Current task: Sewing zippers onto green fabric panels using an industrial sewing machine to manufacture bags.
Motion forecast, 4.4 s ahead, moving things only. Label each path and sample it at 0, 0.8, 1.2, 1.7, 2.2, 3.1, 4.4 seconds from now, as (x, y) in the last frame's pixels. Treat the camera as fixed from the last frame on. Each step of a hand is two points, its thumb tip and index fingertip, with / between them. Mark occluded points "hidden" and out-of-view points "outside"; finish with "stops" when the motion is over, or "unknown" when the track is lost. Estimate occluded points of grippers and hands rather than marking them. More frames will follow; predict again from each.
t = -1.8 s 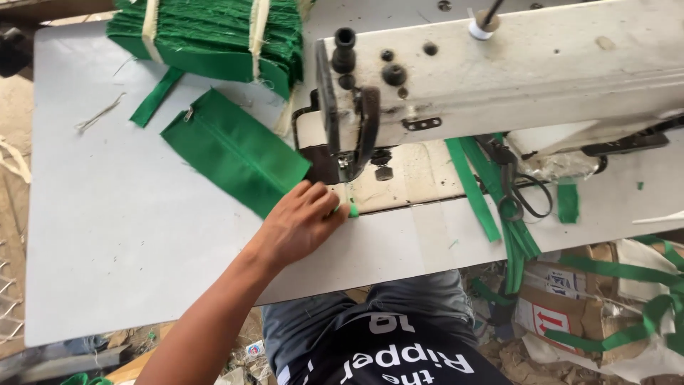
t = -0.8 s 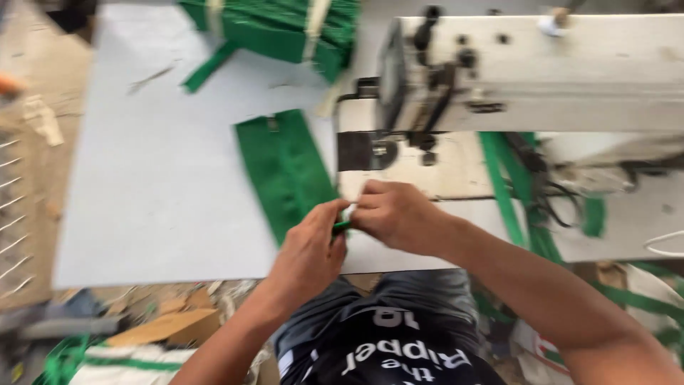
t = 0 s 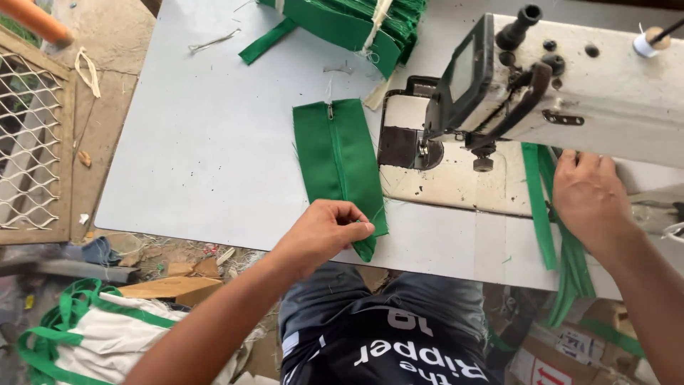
green fabric panel with zipper: (340, 169) (342, 143) (345, 142) (344, 143) (344, 153) (289, 169) (280, 165)
large black scissors: hidden (452, 294) (419, 280) (415, 275) (497, 284) (564, 192) (564, 192)
left hand: (371, 226)/(367, 235) (355, 208)/(354, 215) (345, 202)/(342, 210) (358, 208)/(354, 215) (352, 188)/(367, 197) (335, 203)/(331, 171) (243, 149)/(211, 108)
right hand: (572, 173)/(575, 164) (428, 277)/(442, 301) (390, 263)/(409, 286) (380, 244)/(397, 272) (470, 246)/(465, 271) (345, 261)/(352, 208) (313, 280)/(301, 212)

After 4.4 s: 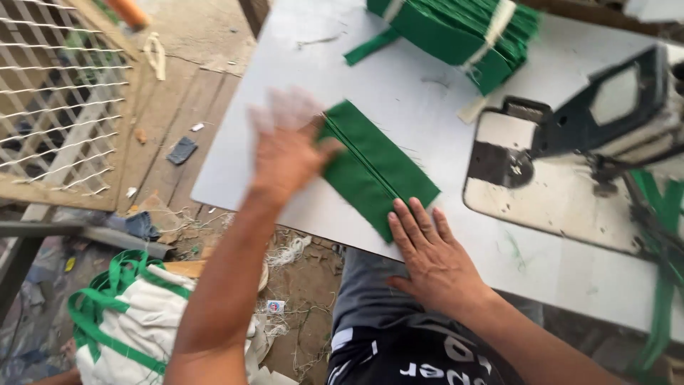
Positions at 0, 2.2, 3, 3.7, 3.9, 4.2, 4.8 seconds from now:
green fabric panel with zipper: (373, 171) hidden (401, 182) outside outside outside hidden

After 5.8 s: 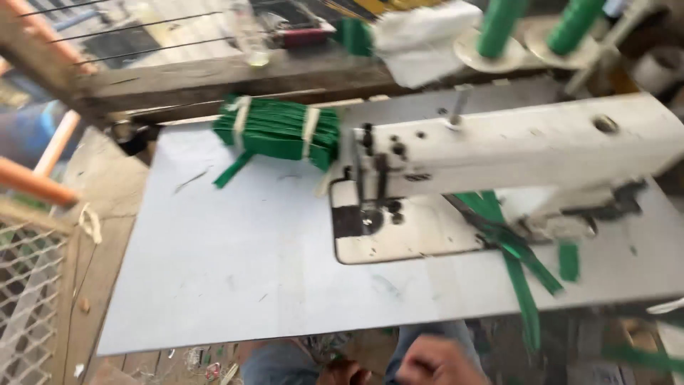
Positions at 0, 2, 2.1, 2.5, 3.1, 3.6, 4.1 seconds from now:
left hand: (369, 360)/(358, 373) (127, 162)/(163, 151) (247, 276)/(255, 290) (346, 382)/(332, 368) (305, 150)/(300, 139) (305, 149)/(294, 147) (298, 148)/(294, 142)
right hand: (409, 360)/(414, 364) (203, 115)/(185, 99) (264, 194)/(262, 203) (312, 373)/outside (308, 225)/(310, 218) (300, 223)/(305, 226) (313, 222)/(313, 233)

